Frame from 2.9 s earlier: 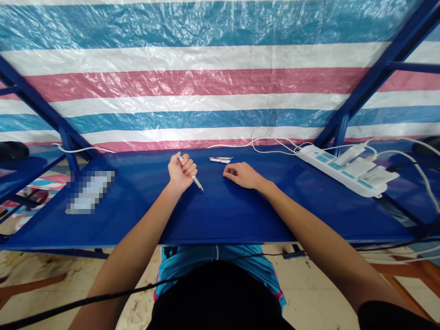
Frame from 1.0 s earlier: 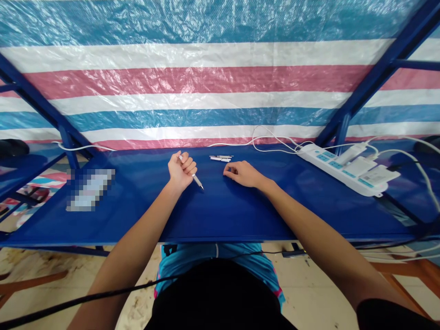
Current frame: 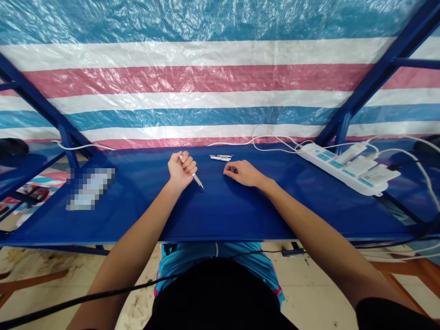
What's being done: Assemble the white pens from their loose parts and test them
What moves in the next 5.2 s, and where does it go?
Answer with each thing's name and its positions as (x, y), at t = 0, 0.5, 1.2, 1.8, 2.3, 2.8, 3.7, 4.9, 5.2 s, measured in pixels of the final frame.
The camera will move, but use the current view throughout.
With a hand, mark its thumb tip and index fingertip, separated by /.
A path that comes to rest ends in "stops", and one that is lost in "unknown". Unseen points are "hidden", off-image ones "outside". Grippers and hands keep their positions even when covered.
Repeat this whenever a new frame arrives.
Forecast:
white retractable pen: (192, 172) (193, 172) (192, 172) (192, 173) (192, 173) (192, 173) (192, 173) (191, 172) (182, 171)
left hand: (183, 152)/(178, 163) (184, 151)/(177, 162) (184, 150)/(177, 162) (184, 151)/(178, 163) (184, 152)/(178, 163) (185, 150)/(178, 162) (182, 152)/(178, 163) (182, 150)/(177, 161) (174, 149)/(168, 159)

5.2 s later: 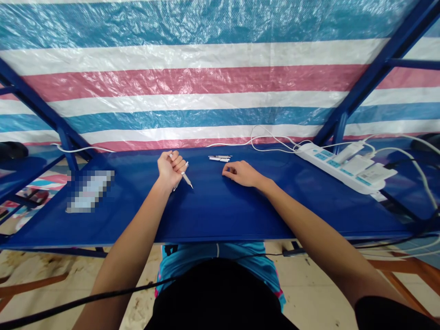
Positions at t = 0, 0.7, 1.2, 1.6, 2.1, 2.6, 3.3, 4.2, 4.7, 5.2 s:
white retractable pen: (181, 172) (190, 180) (183, 186) stops
left hand: (173, 151)/(167, 160) (196, 158)/(198, 166) (197, 164)/(198, 163) (193, 169)/(192, 157) (190, 167)/(190, 159) (189, 166)/(188, 159) (190, 166)/(189, 159) stops
right hand: (222, 174)/(221, 178) (222, 174)/(221, 177) (221, 174)/(221, 178) (221, 174)/(221, 178) (222, 174)/(221, 178) (223, 169)/(222, 172) (226, 170)/(221, 160) (226, 168)/(225, 161) (222, 169)/(222, 157) (222, 169)/(223, 158)

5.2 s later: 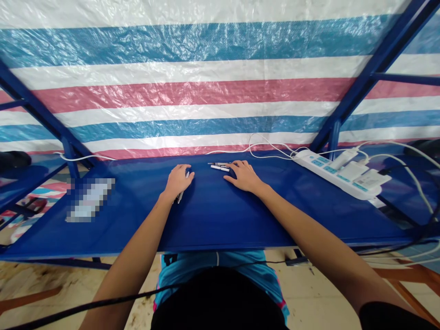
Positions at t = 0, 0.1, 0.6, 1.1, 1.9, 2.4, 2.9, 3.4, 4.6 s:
left hand: (192, 173)/(192, 167) (192, 172)/(192, 167) (193, 172)/(194, 167) (204, 177)/(219, 169) (207, 174)/(222, 165) (199, 172)/(210, 166) (200, 174)/(206, 174) (201, 172)/(210, 170) (211, 175)/(215, 175)
right hand: (222, 176)/(223, 165) (223, 176)/(223, 165) (223, 177)/(223, 167) (224, 177)/(223, 166) (225, 177)/(225, 167) (225, 177)/(225, 167) (225, 176)/(225, 168) (230, 173)/(229, 173) (230, 175)/(227, 175)

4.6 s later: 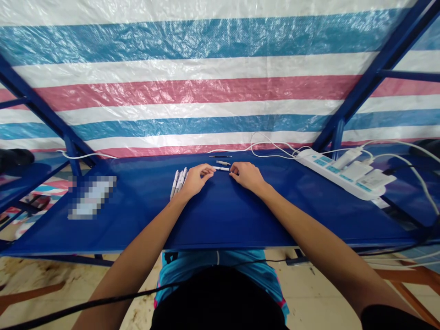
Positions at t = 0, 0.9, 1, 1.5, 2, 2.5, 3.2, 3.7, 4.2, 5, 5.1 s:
small white pen plunger: (225, 169) (222, 170) (220, 170) (218, 171) (218, 174) stops
left hand: (212, 174)/(216, 173) (213, 172)/(212, 171) (214, 172)/(213, 171) (215, 172)/(213, 171) (218, 175)/(215, 173) stops
right hand: (231, 174)/(228, 174) (227, 172)/(220, 172) (225, 172)/(220, 173) (223, 173)/(220, 175) (219, 175)/(217, 176) (219, 177)/(216, 177) (219, 178)/(216, 178) (219, 178)/(215, 177) (219, 178)/(217, 176) stops

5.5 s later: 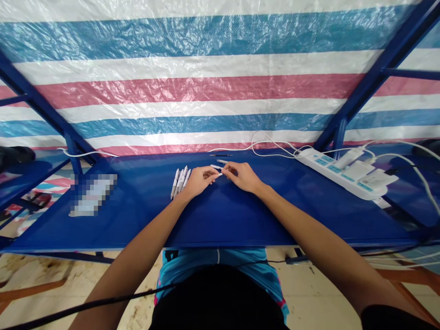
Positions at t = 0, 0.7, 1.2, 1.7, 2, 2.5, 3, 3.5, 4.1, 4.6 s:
small white pen plunger: (219, 174) (217, 175) (220, 174) (221, 173) (222, 171) (226, 165) (227, 163) (226, 165) (224, 168) hidden
left hand: (219, 175)/(219, 178) (215, 174)/(216, 176) (218, 175)/(216, 176) (222, 175)/(214, 175) (215, 167)/(216, 173) (215, 176)/(220, 172) (210, 172)/(216, 174) (213, 171)/(218, 172) (215, 171)/(219, 172) (211, 168)/(214, 167)
right hand: (220, 171)/(223, 176) (223, 174)/(219, 169) (215, 176)/(218, 178) (215, 176)/(216, 177) (217, 173)/(218, 175) (223, 166)/(224, 168) (224, 165)/(225, 166) (222, 167)/(222, 169) (221, 168)/(215, 169) (231, 165)/(227, 160)

